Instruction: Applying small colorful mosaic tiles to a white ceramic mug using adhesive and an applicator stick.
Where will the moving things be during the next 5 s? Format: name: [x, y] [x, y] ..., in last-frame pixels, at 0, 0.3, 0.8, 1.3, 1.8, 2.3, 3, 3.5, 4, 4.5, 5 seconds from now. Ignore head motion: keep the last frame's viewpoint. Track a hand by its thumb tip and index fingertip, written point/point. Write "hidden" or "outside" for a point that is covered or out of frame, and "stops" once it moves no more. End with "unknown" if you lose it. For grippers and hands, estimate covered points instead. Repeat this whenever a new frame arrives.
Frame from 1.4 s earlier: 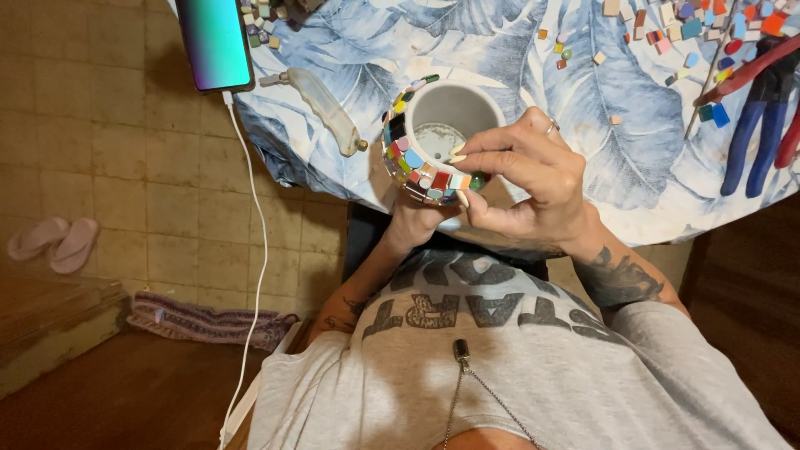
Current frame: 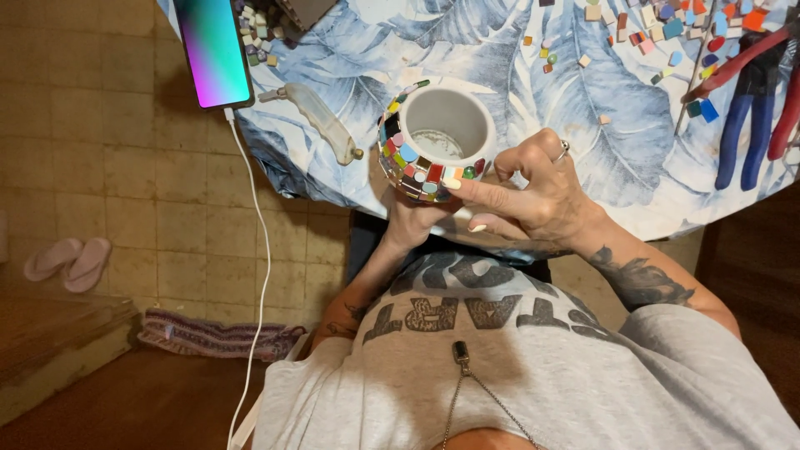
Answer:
left hand: [461, 194]/[444, 177] [461, 194]/[446, 176] [465, 190]/[444, 172] [463, 191]/[448, 183] [467, 195]/[449, 187] [466, 199]/[448, 185] [469, 196]/[452, 179] [467, 196]/[450, 178] [468, 200]/[452, 178] [467, 207]/[449, 175] [479, 211]/[469, 172]
right hand: [474, 226]/[453, 185] [473, 218]/[452, 181] [472, 220]/[453, 182] [469, 230]/[456, 186] [467, 224]/[454, 182] [462, 227]/[453, 183] [461, 226]/[456, 179] [476, 245]/[473, 195] [473, 241]/[468, 184] [480, 245]/[474, 189] [483, 180]/[488, 137]

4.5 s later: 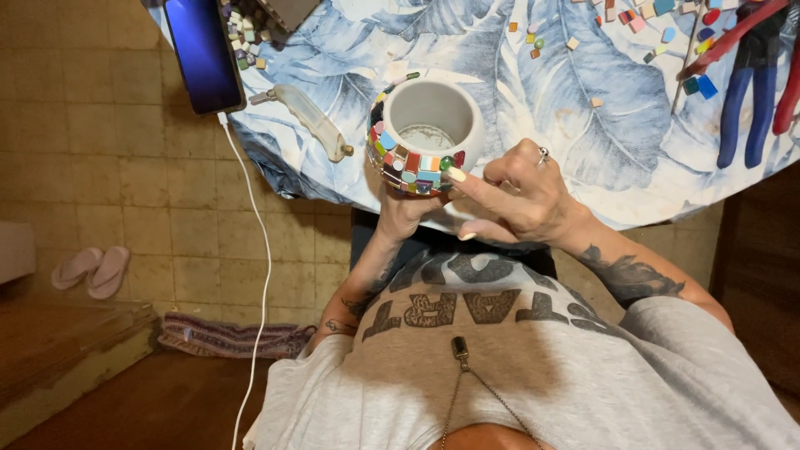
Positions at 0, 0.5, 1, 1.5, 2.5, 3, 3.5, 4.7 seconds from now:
white ceramic pot with colorful mosaic tiles: [426, 134] [418, 128] [421, 130] [421, 129] [429, 146] [432, 150] [423, 153] [398, 12]
left hand: [457, 196]/[438, 165] [464, 198]/[453, 160] [451, 191]/[440, 151] [453, 190]/[441, 151] [457, 215]/[442, 194] [457, 191]/[435, 189] [472, 203]/[453, 184] [455, 233]/[463, 171]
right hand: [463, 231]/[454, 176] [463, 167]/[464, 122] [449, 148]/[445, 133] [448, 147]/[443, 135] [535, 124]/[536, 147] [525, 116]/[506, 131] [475, 123]/[445, 100] outside/[456, 27]

